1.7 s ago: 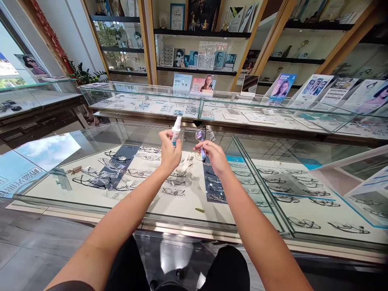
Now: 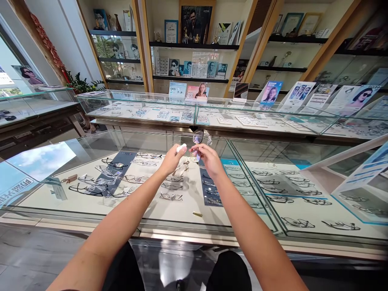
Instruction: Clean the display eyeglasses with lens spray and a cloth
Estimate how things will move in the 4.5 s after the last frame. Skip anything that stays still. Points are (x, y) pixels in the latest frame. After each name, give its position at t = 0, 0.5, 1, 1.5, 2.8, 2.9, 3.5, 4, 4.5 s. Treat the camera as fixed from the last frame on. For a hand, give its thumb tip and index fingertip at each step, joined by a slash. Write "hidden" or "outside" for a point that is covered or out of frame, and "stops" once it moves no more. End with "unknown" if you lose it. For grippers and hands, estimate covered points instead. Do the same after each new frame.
small white spray bottle: (180, 150) (176, 151) (172, 148) stops
cream cleaning cloth: (181, 170) (181, 170) (181, 170) (181, 170) (186, 155) (187, 156) (186, 164) (187, 165) (195, 173)
left hand: (185, 148)/(182, 154) (177, 156)/(177, 154) (175, 151)/(170, 142) (192, 171)/(189, 170) (184, 146)/(186, 150) (184, 146)/(186, 149) (190, 147)/(188, 152) (198, 155)/(192, 155) (197, 158)/(196, 161)

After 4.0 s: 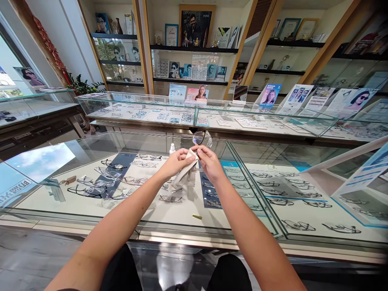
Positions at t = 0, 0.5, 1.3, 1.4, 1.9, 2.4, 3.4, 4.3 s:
cream cleaning cloth: (187, 167) (194, 176) (188, 171) (188, 171) (186, 173) (189, 171) stops
left hand: (197, 157)/(192, 157) (197, 160)/(195, 163) (197, 155)/(194, 156) (196, 154)/(193, 156) (192, 150)/(191, 157) (199, 163)/(199, 151) (200, 161)/(199, 154) (200, 161)/(199, 157)
right hand: (197, 150)/(192, 151) (197, 149)/(192, 152) (194, 150)/(185, 149) (193, 151)/(184, 147) (194, 151)/(184, 149) (197, 149)/(193, 152) (197, 150)/(192, 153) (197, 150)/(197, 154)

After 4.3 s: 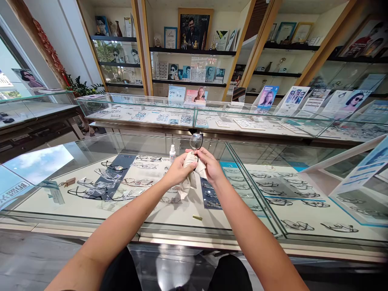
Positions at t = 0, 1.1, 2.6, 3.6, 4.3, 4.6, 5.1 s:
black half-rim eyeglasses: (196, 149) (192, 156) (191, 157) (189, 159) (193, 160) (190, 165) (210, 147)
cream cleaning cloth: (189, 172) (179, 171) (182, 165) (180, 165) (183, 163) (178, 172) (187, 179)
left hand: (200, 162)/(199, 157) (181, 142)/(186, 152) (192, 154)/(186, 151) (190, 150)/(187, 151) (194, 158)/(190, 150) (190, 150)/(185, 156) (192, 151)/(193, 153)
right hand: (197, 151)/(197, 155) (192, 156)/(193, 161) (191, 157)/(192, 162) (187, 161)/(189, 165) (191, 160)/(191, 162) (188, 163)/(186, 164) (212, 146)/(211, 149)

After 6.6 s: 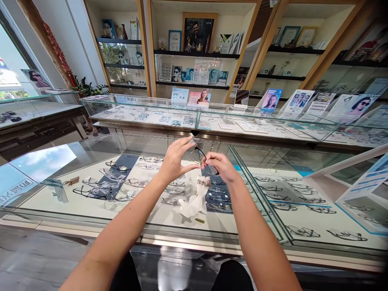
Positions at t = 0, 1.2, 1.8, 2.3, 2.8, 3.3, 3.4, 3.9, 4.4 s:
black half-rim eyeglasses: (204, 159) (194, 146) stops
left hand: (200, 167)/(195, 145) (190, 152)/(171, 138) (190, 149)/(173, 138) (189, 149)/(172, 137) (190, 150)/(173, 137) stops
right hand: (204, 160)/(207, 166) (205, 158)/(216, 141) (207, 155)/(213, 142) (206, 155)/(211, 144) (207, 155)/(211, 143) (207, 154)/(215, 141) (207, 154)/(215, 141) (215, 149)/(213, 139) (217, 145)/(212, 141)

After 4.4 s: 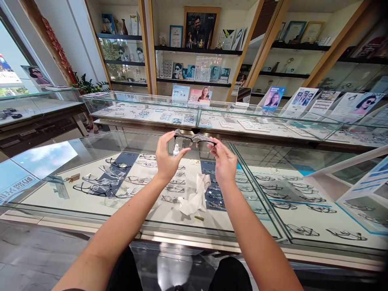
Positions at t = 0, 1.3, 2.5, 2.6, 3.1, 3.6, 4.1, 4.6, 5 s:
black half-rim eyeglasses: (195, 142) (196, 146) (196, 156) (196, 156) (200, 150) (193, 150) (181, 149) (143, 167) (144, 175)
left hand: (190, 149)/(175, 134) (193, 150)/(179, 135) (196, 158)/(191, 138) (196, 158)/(191, 137) (192, 151)/(191, 153) (195, 151)/(192, 155) (178, 150)/(176, 154) (143, 166)/(144, 166) (144, 168)/(146, 169)
right hand: (217, 143)/(212, 139) (218, 144)/(211, 143) (199, 155)/(200, 156) (198, 155)/(200, 156) (201, 150)/(202, 150) (195, 155)/(194, 155) (210, 154)/(211, 152) (214, 152)/(219, 154) (207, 150)/(220, 159)

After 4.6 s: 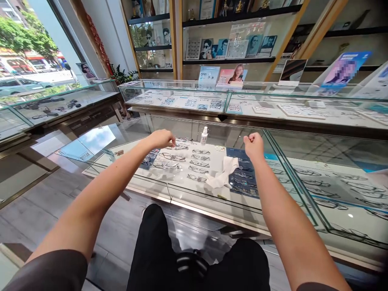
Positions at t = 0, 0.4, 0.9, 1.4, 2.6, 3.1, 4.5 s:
thin metal-frame eyeglasses: hidden hidden (178, 143) (192, 135) (223, 140) (223, 136) (215, 132)
left hand: (173, 146)/(173, 147) (173, 149)/(174, 150) (175, 146)/(176, 145) (185, 135)/(184, 136) (226, 140)/(220, 142) (225, 137)/(218, 140) (213, 126)/(211, 130)
right hand: (244, 137)/(249, 140) (237, 135)/(250, 145) (240, 132)/(250, 145) (238, 130)/(246, 144) (247, 127)/(237, 150) (222, 140)/(224, 141) (230, 137)/(234, 141)

